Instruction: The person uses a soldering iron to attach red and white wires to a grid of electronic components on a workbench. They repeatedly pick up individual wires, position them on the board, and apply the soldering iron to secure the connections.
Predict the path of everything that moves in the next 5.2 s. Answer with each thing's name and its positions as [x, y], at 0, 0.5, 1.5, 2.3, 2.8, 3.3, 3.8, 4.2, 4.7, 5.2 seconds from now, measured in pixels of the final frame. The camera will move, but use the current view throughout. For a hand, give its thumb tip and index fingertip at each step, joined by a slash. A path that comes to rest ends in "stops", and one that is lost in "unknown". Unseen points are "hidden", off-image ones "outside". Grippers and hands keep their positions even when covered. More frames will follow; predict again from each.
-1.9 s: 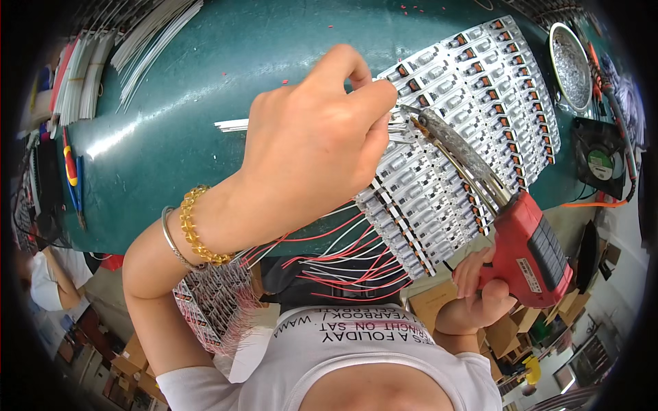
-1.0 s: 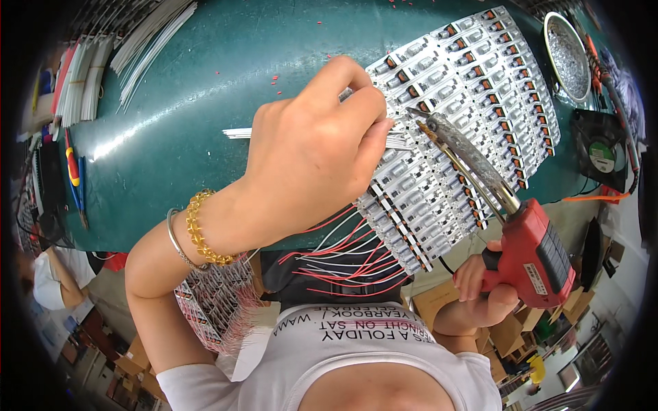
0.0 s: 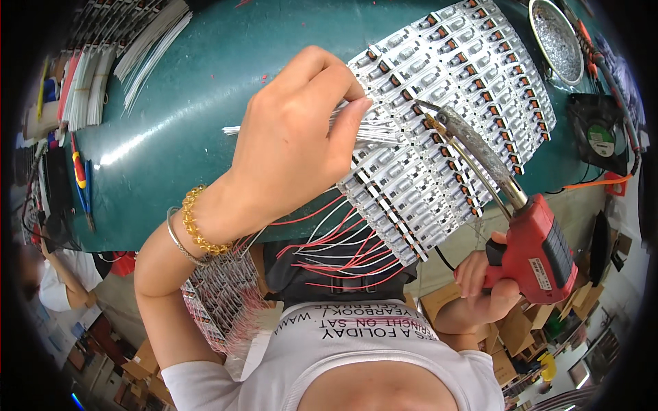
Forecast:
red soldering gun: [531, 233] [526, 236] [518, 241] [523, 254] [522, 255] [528, 251] [525, 265] [511, 259] [514, 264] [525, 273]
bunch of white wires: [315, 132] [322, 146] [318, 148] [326, 156] [325, 157] [332, 152] [342, 187] [337, 189] [338, 189] [349, 181]
left hand: [353, 107]/[348, 99] [370, 131]/[373, 126] [367, 125]/[365, 129] [376, 137]/[374, 133] [378, 134]/[377, 136] [381, 142]/[382, 138] [390, 159]/[386, 168] [392, 159]/[386, 169] [392, 159]/[387, 171] [407, 172]/[406, 178]
right hand: [514, 291]/[496, 223] [511, 297]/[497, 223] [492, 301]/[488, 235] [499, 309]/[491, 243] [498, 310]/[487, 249] [509, 305]/[493, 239] [506, 317]/[496, 249] [492, 311]/[482, 258] [492, 316]/[486, 250] [502, 324]/[494, 257]

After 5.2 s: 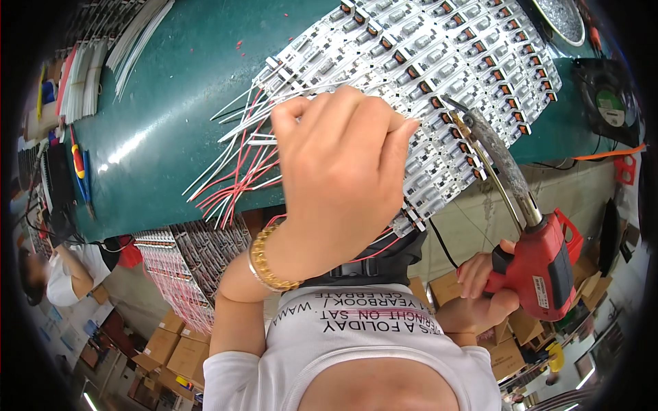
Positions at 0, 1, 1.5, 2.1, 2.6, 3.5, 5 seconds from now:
red soldering gun: [538, 250] [531, 253] [523, 259] [527, 264] [522, 267] [534, 273] [527, 285]
bunch of white wires: [329, 139] [331, 144] [339, 144] [335, 144] [349, 151] hidden hidden
left hand: [394, 127]/[392, 132] [391, 116]/[387, 122] [401, 137]/[398, 141] [401, 133]/[398, 140] [411, 150]/[407, 154] [407, 156]/[405, 154] [422, 162]/[422, 167]
right hand: [513, 308]/[503, 231] [504, 306]/[498, 233] [500, 314]/[494, 248] [497, 316]/[495, 241] [494, 318]/[492, 253] [505, 320]/[503, 250] [500, 333]/[501, 262]

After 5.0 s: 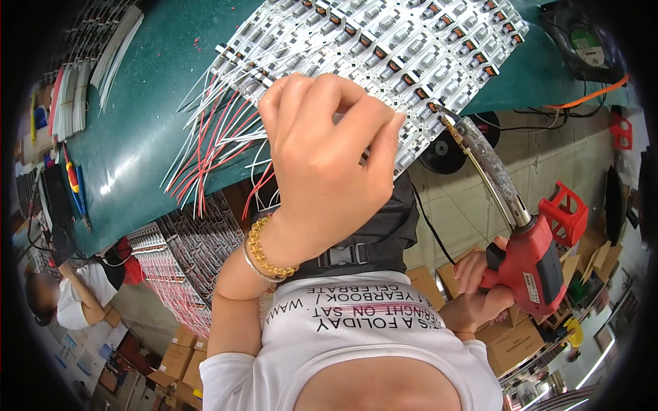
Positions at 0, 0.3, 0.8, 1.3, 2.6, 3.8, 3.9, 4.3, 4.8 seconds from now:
red soldering gun: [531, 250] [519, 250] [527, 254] [539, 215] [524, 261] [542, 194] [544, 192] [548, 170] [552, 149]
left hand: [384, 121]/[382, 124] [391, 134]/[392, 134] [395, 133]/[394, 136] [173, 38]/[164, 33] [399, 149]/[400, 149] outside outside outside outside
right hand: [507, 308]/[499, 228] [498, 305]/[487, 241] [501, 303]/[497, 229] [524, 262]/[512, 203] [503, 310]/[495, 238] [529, 248]/[509, 187] [530, 244]/[510, 184] [532, 223]/[510, 162] [525, 209]/[510, 127]

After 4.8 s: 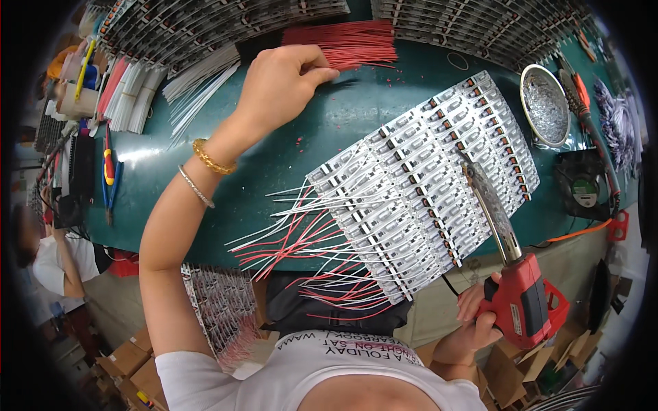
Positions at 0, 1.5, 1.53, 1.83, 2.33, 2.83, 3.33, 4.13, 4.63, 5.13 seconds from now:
red soldering gun: [519, 286] [501, 246] [501, 246] [501, 245] [502, 254] [492, 250] [493, 252] [501, 262] [503, 274] [486, 268]
small bunch of red wires: [314, 68] [335, 167] [335, 167] [331, 162] [346, 170] [347, 172] [347, 173] [347, 171] [348, 180] [346, 183]
left hand: [328, 70]/[322, 67] [359, 159]/[341, 163] [359, 159]/[341, 162] [357, 160]/[349, 157] [363, 164]/[351, 165] [366, 164]/[352, 169] [366, 165]/[353, 169] [363, 159]/[356, 160] [372, 175]/[362, 178] [373, 173]/[364, 179]
right hand: [490, 322]/[497, 266] [483, 297]/[477, 253] [485, 297]/[478, 251] [487, 299]/[475, 247] [483, 308]/[473, 257] [474, 302]/[465, 261] [473, 304]/[465, 263] [482, 312]/[470, 260] [484, 323]/[472, 270] [462, 319]/[459, 273]

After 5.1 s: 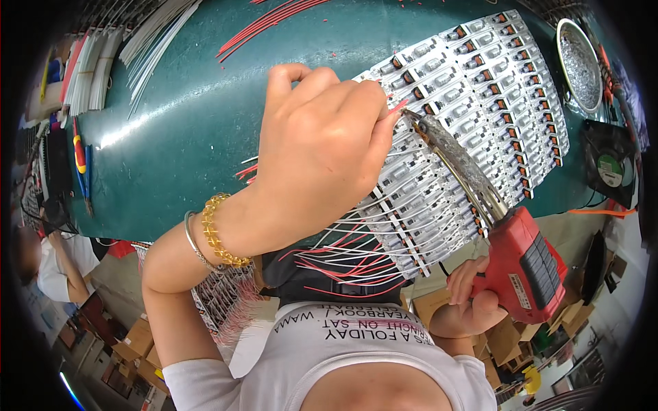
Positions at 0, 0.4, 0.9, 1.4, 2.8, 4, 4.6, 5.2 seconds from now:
red soldering gun: [516, 244] [525, 249] [531, 262] [517, 256] [520, 265] [515, 274] [528, 277] [535, 289]
small bunch of red wires: [344, 130] [345, 131] [344, 134] [346, 135] [349, 145] [356, 159] [349, 140] [376, 171]
left hand: [380, 116]/[370, 123] [379, 115]/[369, 123] [391, 134]/[381, 145] [392, 132]/[379, 141] [403, 141]/[392, 149] [403, 155]/[400, 163] [401, 150]/[413, 141] [392, 161]/[405, 156]
right hand: [487, 306]/[483, 243] [494, 311]/[491, 237] [502, 321]/[495, 249] [488, 314]/[484, 251] [493, 319]/[485, 263] [492, 322]/[484, 268] [502, 328]/[494, 262] [509, 341]/[503, 270]

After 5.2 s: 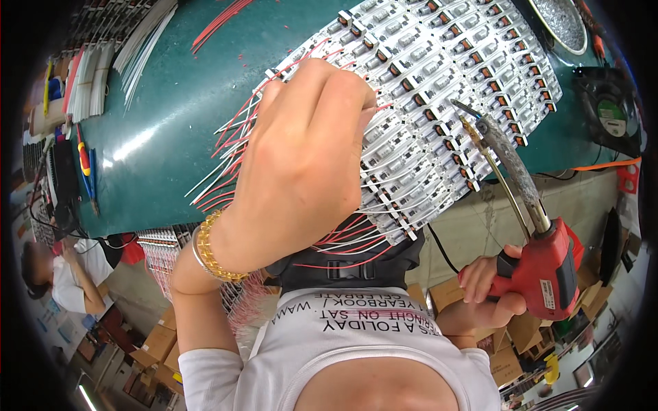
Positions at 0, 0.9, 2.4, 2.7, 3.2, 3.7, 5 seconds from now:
red soldering gun: [545, 254] [527, 253] [532, 243] [529, 241] [533, 238] [537, 240] [521, 261]
small bunch of red wires: [334, 121] [350, 135] hidden hidden hidden hidden hidden
small bunch of red wires: hidden hidden hidden hidden outside outside [341, 174]
left hand: [351, 110]/[361, 102] [379, 128]/[383, 126] outside outside outside outside [392, 144]/[389, 150]
right hand: [520, 317]/[508, 236] [505, 316]/[489, 250] [511, 290]/[500, 235] [509, 289]/[496, 234] [514, 282]/[501, 232] [516, 280]/[505, 231] [501, 314]/[485, 248]

